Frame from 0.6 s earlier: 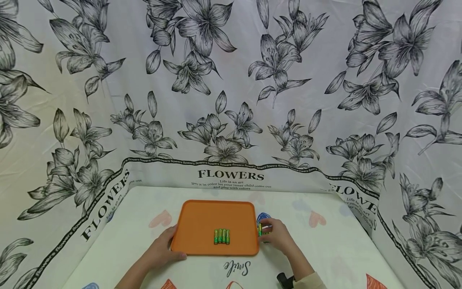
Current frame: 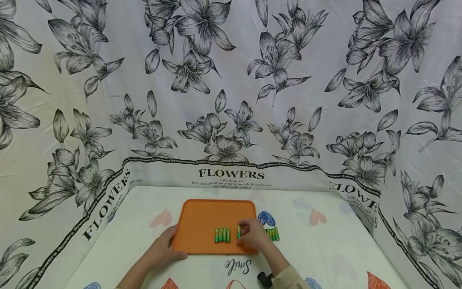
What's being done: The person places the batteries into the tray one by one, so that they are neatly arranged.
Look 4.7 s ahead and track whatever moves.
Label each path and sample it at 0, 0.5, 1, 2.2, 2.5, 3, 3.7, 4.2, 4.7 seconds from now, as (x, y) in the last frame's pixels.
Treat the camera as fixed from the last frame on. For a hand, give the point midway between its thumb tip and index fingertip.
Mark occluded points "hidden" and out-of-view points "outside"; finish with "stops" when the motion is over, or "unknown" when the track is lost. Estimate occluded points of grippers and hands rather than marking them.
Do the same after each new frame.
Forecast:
green and gold battery: (276, 234) (276, 234) (276, 234) (276, 234) (277, 234) (277, 234) (271, 227) (255, 225) (240, 230)
right hand: (232, 235) (226, 238) (226, 233) (271, 234) (273, 237) (272, 237) (266, 230) (249, 226) (234, 232)

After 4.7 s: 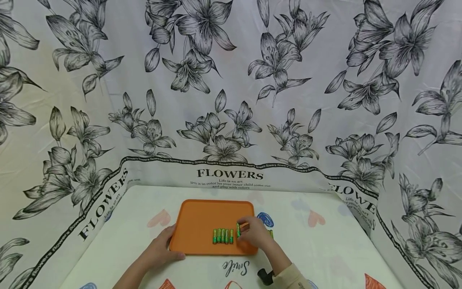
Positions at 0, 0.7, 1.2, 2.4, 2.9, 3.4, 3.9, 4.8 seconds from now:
small green and gold battery: (271, 234) (271, 234) (271, 234) (271, 234) (273, 236) (271, 226) (258, 229) (242, 232)
right hand: (232, 233) (227, 238) (232, 235) (266, 238) (267, 240) (265, 230) (251, 233) (235, 235)

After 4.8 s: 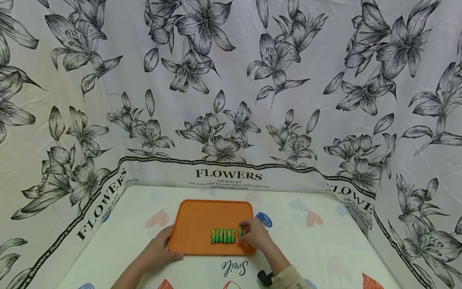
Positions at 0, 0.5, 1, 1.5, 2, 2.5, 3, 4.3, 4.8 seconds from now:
small green and gold battery: (267, 235) (267, 235) (267, 235) (267, 235) (267, 235) (268, 236) (268, 231) (239, 235) (239, 237)
right hand: (233, 235) (229, 240) (232, 236) (249, 231) (262, 239) (263, 240) (263, 234) (234, 239) (232, 240)

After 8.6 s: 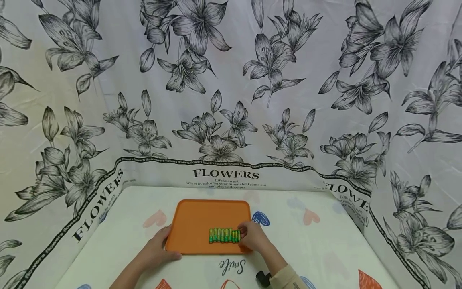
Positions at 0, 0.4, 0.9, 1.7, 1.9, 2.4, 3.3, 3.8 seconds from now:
small green and gold battery: (259, 236) (259, 236) (259, 236) (259, 234) (260, 234) (254, 229) (243, 234) (243, 236)
right hand: (233, 239) (237, 233) (250, 229) (253, 237) (253, 237) (247, 231) (236, 237) (236, 237)

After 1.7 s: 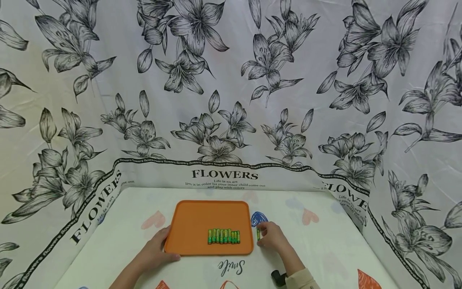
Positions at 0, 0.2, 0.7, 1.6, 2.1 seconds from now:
small green and gold battery: (258, 234) (259, 235) (253, 229) (242, 235) (242, 236)
right hand: (252, 237) (252, 237) (246, 231) (235, 238) (235, 238)

